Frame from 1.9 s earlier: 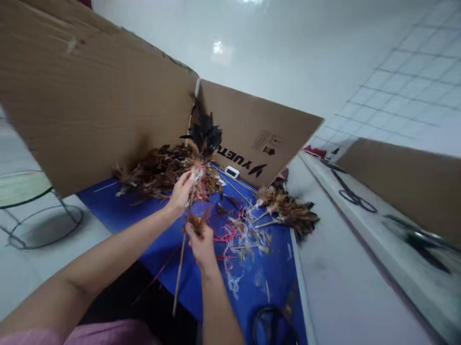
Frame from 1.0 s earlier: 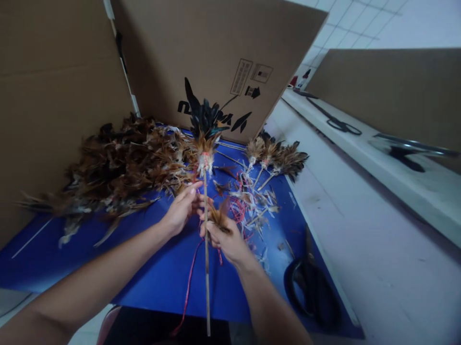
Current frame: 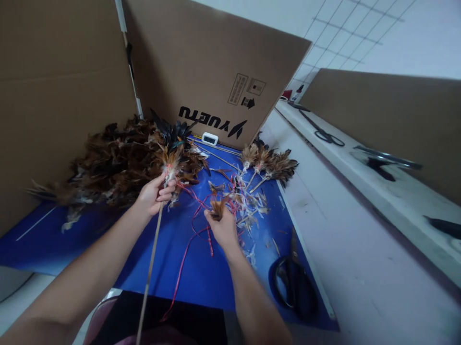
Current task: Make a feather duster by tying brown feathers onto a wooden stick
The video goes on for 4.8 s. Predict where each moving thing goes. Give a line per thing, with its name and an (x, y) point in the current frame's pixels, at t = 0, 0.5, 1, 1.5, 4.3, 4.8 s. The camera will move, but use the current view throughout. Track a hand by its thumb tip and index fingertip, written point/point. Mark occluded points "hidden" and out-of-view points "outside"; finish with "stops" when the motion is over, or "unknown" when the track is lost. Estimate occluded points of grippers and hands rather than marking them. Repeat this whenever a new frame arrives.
wooden stick with black and brown feathers: (170, 174) (169, 173) (161, 182) (144, 188) hidden hidden
pink string: (200, 209) (199, 211) (204, 223) (234, 210) (314, 101) (275, 166)
brown feather tuft: (218, 207) (220, 205) (206, 184) (274, 205) (405, 129) (367, 169)
left hand: (167, 175)/(173, 175) (165, 172)/(168, 179) (156, 177)/(157, 194) (138, 181)/(148, 195) unknown
right hand: (205, 210)/(210, 205) (209, 208)/(211, 200) (189, 185)/(190, 185) (253, 206)/(246, 204) (347, 146)/(346, 145) (331, 173)/(337, 173)

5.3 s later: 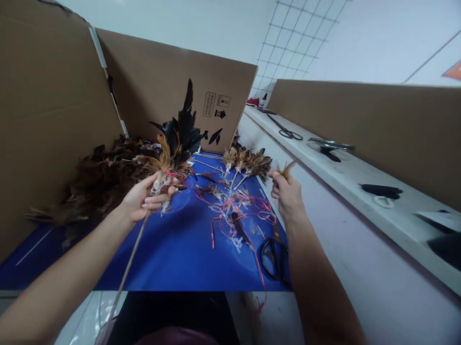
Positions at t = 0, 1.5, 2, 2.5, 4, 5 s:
wooden stick with black and brown feathers: (163, 180) (182, 201) (183, 198) (179, 197) (165, 186) (172, 196)
brown feather tuft: hidden hidden hidden hidden (201, 180) (178, 179)
left hand: (161, 175)/(176, 182) (182, 196)/(187, 201) (188, 201)/(187, 205) (182, 196)/(181, 201) (165, 186)/(169, 186) (174, 194)/(178, 195)

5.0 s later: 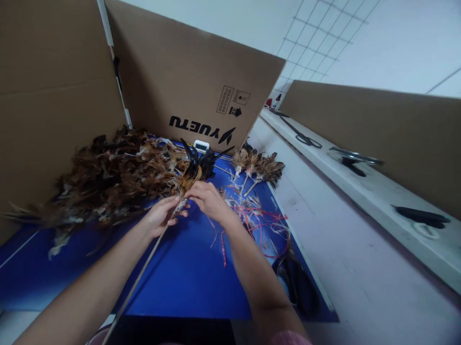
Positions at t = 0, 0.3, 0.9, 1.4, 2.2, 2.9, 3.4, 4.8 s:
wooden stick with black and brown feathers: (180, 201) (180, 204) (182, 197) (177, 193) (179, 196) (180, 197) (163, 185) (172, 196)
left hand: (182, 199)/(186, 200) (184, 202)/(187, 202) (183, 203)/(185, 203) (180, 197)/(178, 196) (183, 199)/(179, 198) (184, 203)/(179, 202) (164, 190)/(161, 188) (175, 197)/(169, 198)
right hand: (189, 197)/(184, 198) (188, 199)/(183, 201) (185, 200)/(183, 201) (189, 193)/(187, 197) (177, 196)/(185, 200) (178, 202)/(187, 204) (203, 171)/(201, 170) (203, 225)/(197, 226)

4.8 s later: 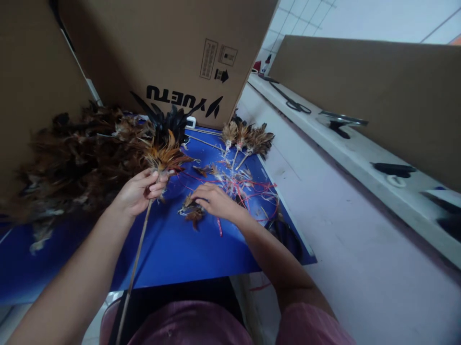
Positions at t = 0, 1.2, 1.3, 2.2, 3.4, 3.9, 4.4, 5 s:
wooden stick with black and brown feathers: (158, 175) (173, 183) (173, 183) (169, 179) (168, 181) stops
brown feather tuft: (189, 203) (182, 171) (182, 171) (190, 167) hidden hidden hidden hidden
brown feather tuft: (195, 218) (195, 218) (195, 218) (195, 218) (195, 194) (178, 168) (177, 168) hidden
left hand: (162, 177)/(156, 178) (174, 184)/(171, 184) (174, 185)/(171, 184) (172, 182)/(167, 182) (175, 182)/(167, 183) (180, 185)/(173, 183) unknown
right hand: (196, 202)/(189, 203) (186, 181)/(180, 183) (187, 180)/(180, 184) (202, 172)/(199, 167) (201, 199)/(200, 200) (173, 175)/(179, 175) (176, 178)/(179, 177) (188, 178)/(188, 179)

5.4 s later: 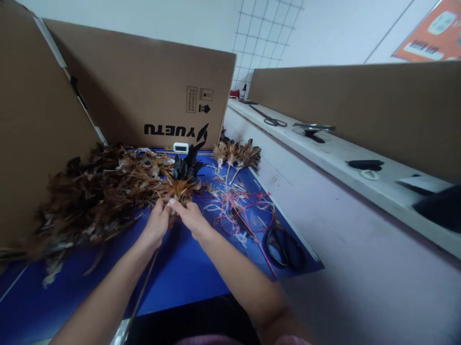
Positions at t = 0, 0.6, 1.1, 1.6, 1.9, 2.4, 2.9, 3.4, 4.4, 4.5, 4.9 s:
wooden stick with black and brown feathers: (173, 203) (186, 203) (187, 206) (184, 205) (182, 207) (178, 210) (157, 200) (136, 195) (148, 197) (151, 198) (157, 201)
brown feather tuft: hidden hidden hidden hidden hidden hidden hidden (160, 206) (195, 209) (190, 199) (166, 185)
left hand: (175, 202)/(173, 204) (190, 210)/(186, 204) (187, 206)/(188, 209) (183, 200)/(187, 210) (182, 204)/(182, 213) (183, 207)/(175, 215) (161, 197)/(157, 210) (142, 190)/(137, 203) (153, 196)/(147, 206) (155, 196)/(150, 207) (160, 197)/(164, 207)
right hand: (171, 201)/(169, 205) (186, 195)/(177, 199) (188, 196)/(173, 206) (187, 196)/(175, 202) (185, 198)/(174, 196) (184, 202)/(169, 206) (181, 205)/(179, 199) (171, 210)/(168, 209) (191, 228)/(193, 225) (183, 214)/(185, 213) (156, 192)/(165, 196)

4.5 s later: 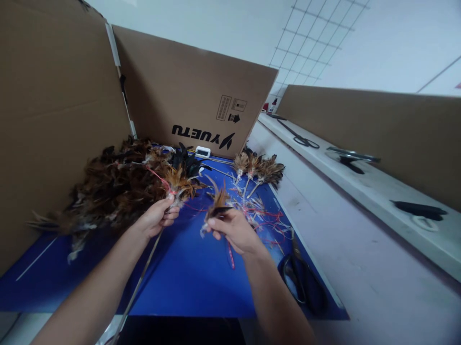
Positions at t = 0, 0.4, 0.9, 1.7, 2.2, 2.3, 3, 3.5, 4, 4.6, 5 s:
wooden stick with black and brown feathers: (174, 197) (179, 201) (179, 202) (179, 201) (177, 199) (177, 200) (184, 204) (186, 208) (186, 209) (185, 207) (177, 201)
brown feather tuft: (216, 208) (192, 188) (190, 189) (189, 188) hidden hidden hidden hidden hidden hidden hidden
left hand: (177, 196)/(171, 206) (183, 198)/(184, 209) (185, 198)/(187, 210) (186, 200)/(184, 207) (186, 199)/(179, 209) (186, 199)/(179, 210) (193, 210)/(189, 215) (183, 201)/(191, 213) (188, 204)/(189, 217) (187, 205)/(184, 212) (179, 198)/(175, 205)
right hand: (207, 222)/(208, 221) (182, 193)/(188, 198) (182, 196)/(186, 200) (181, 197)/(189, 203) (184, 195)/(190, 195) (180, 195)/(185, 193) (187, 187)/(181, 194) (190, 188)/(185, 201) (188, 188)/(179, 200) (187, 187)/(177, 197) (198, 189)/(193, 193)

